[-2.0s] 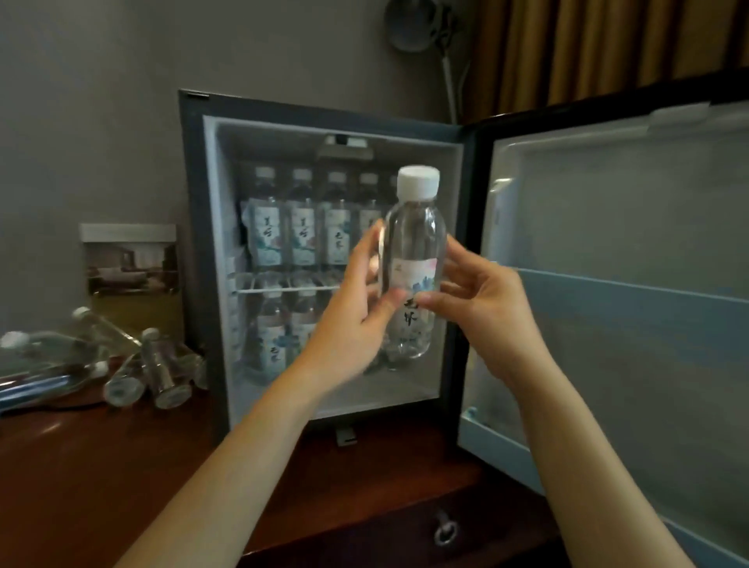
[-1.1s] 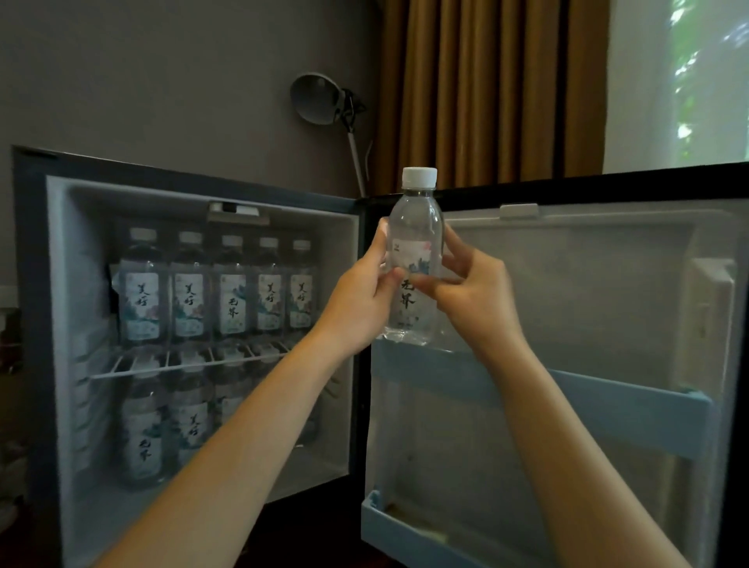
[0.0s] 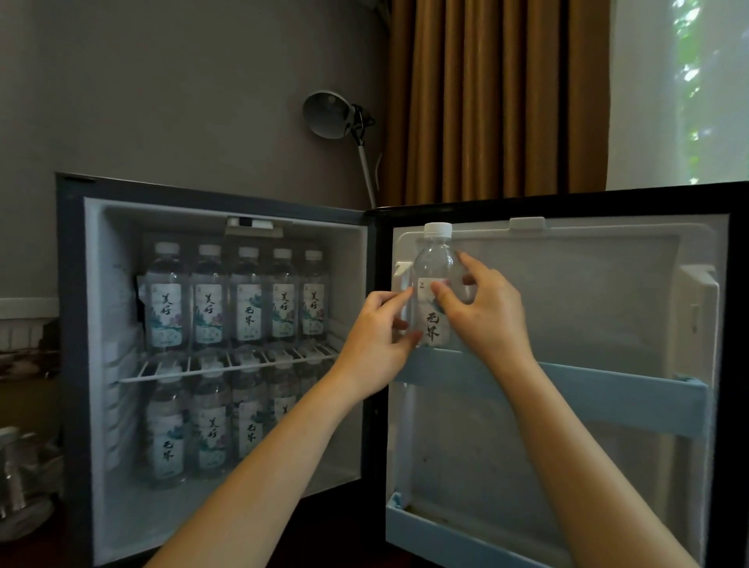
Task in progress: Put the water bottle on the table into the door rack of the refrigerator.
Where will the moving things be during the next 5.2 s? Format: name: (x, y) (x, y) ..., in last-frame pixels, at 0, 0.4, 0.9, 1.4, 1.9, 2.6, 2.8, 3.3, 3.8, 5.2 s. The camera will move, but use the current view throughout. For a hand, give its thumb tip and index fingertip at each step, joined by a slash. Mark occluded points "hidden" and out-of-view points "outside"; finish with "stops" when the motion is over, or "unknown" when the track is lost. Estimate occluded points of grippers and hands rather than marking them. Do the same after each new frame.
clear water bottle with white cap: hidden hidden outside outside outside outside outside (95, 446) (356, 312) (487, 296)
left hand: (419, 327)/(415, 280) (316, 334)/(322, 298) outside outside outside outside outside (133, 490)/(114, 456) (384, 364)/(364, 317) (470, 332)/(448, 289)
right hand: (435, 279)/(460, 246) (339, 289)/(335, 282) outside outside outside outside outside (90, 450)/(108, 412) (347, 324)/(377, 261) (487, 277)/(515, 254)

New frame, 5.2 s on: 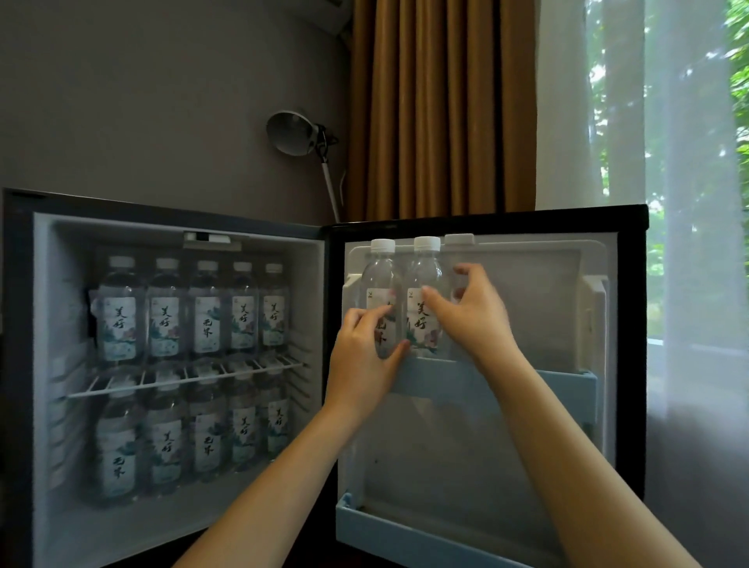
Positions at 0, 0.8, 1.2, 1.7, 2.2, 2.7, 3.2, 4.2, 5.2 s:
clear water bottle with white cap: outside outside outside outside outside outside outside (447, 245) (477, 304)
left hand: (410, 337)/(391, 298) (79, 471)/(105, 454) outside unknown
right hand: (424, 287)/(450, 267) (154, 400)/(140, 404) outside outside outside outside outside/(28, 381) (425, 275)/(469, 187) (456, 292)/(490, 246)

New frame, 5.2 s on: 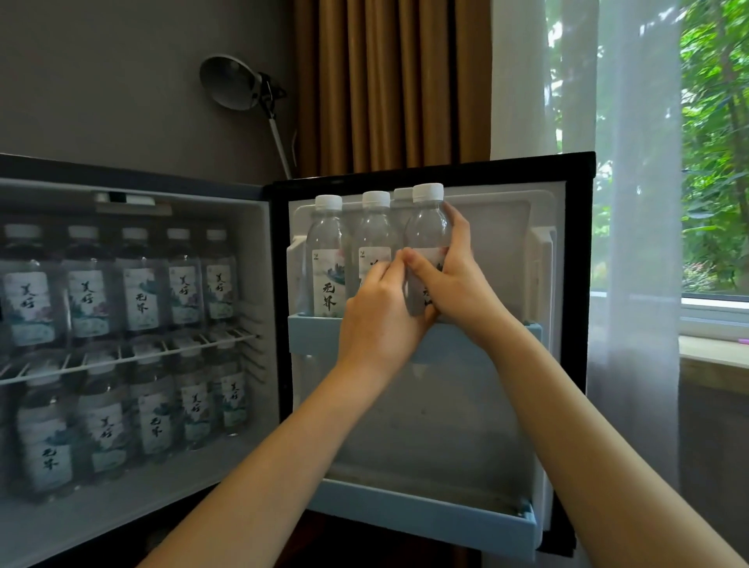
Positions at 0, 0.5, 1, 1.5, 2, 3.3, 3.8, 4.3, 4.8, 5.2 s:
clear water bottle with white cap: outside outside outside outside outside outside outside outside (49, 444) (251, 283)
left hand: (438, 297)/(410, 248) (431, 297)/(412, 247) (378, 306)/(373, 269) (148, 367)/(153, 342) outside outside outside outside (41, 406)/(18, 355) (254, 285)/(207, 205)
right hand: (405, 249)/(441, 199) (404, 245)/(446, 204) (396, 236)/(433, 198) (182, 298)/(187, 280) outside outside outside outside (29, 489)/(59, 449) (251, 306)/(258, 258)

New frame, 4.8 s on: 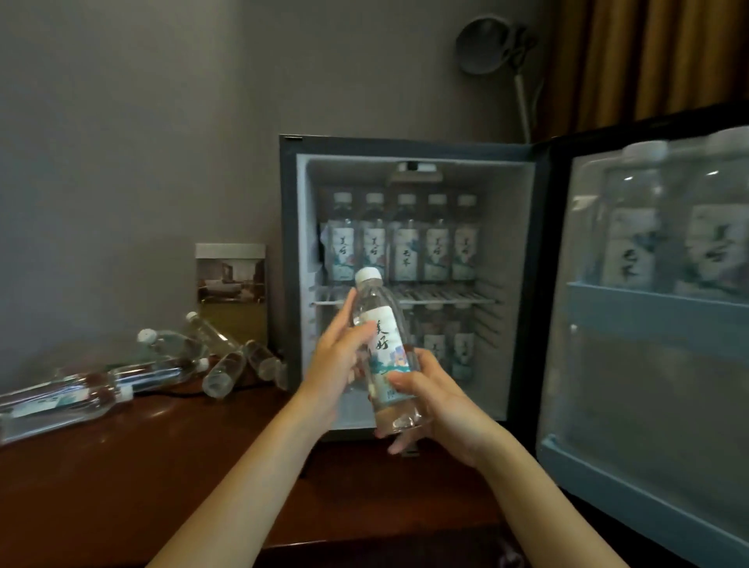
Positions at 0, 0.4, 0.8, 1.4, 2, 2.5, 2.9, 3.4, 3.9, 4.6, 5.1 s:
clear water bottle with white cap: (385, 350) (577, 238) outside outside outside outside stops
left hand: (380, 322)/(363, 284) (591, 239)/(540, 158) outside outside outside (664, 330)/(697, 327) (489, 349)/(507, 348) (275, 388)/(293, 383) (173, 442)/(192, 431) (180, 400)/(189, 391) (178, 402)/(185, 392)
right hand: (384, 378)/(385, 356) (592, 261)/(588, 212) outside outside outside outside (564, 343)/(540, 341) (337, 382)/(321, 381) (230, 412)/(214, 414) (204, 362)/(244, 355) (217, 373)/(244, 364)

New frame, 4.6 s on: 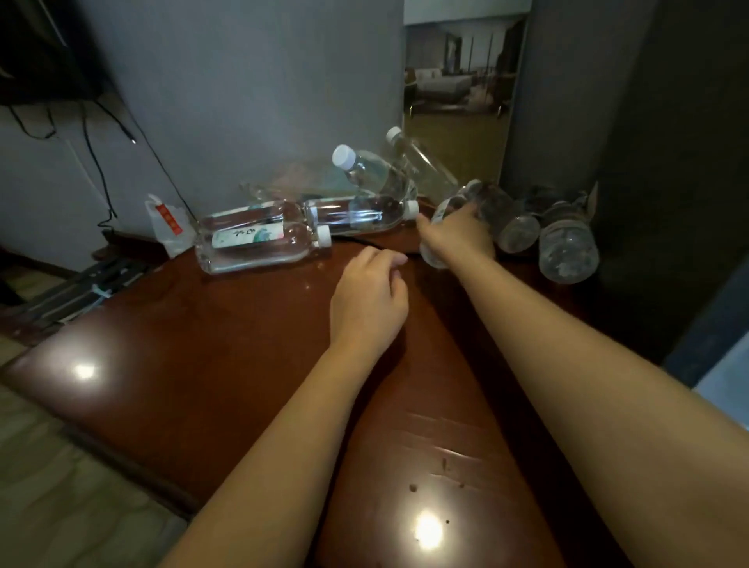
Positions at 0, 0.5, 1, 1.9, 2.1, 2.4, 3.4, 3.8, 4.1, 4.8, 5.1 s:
left hand: (392, 268)/(403, 255) (389, 272)/(399, 257) (451, 248)/(452, 221) unknown
right hand: (419, 208)/(476, 205) (439, 230)/(476, 220) (432, 289)/(493, 207) unknown

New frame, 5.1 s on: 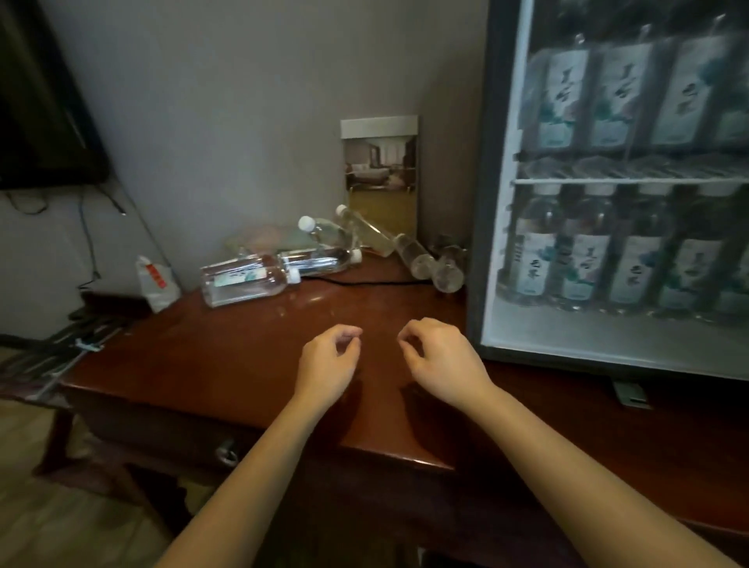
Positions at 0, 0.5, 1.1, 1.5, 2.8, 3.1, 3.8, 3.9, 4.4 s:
clear water bottle with white cap: (247, 282) (250, 278) (256, 291) (274, 284) hidden hidden hidden hidden hidden
left hand: (356, 338)/(363, 331) (259, 295)/(245, 268) (263, 307)/(238, 294) (300, 297)/(268, 304) unknown
right hand: (400, 337)/(396, 335) (308, 301)/(306, 301) (301, 308)/(298, 304) (293, 280)/(305, 268) unknown

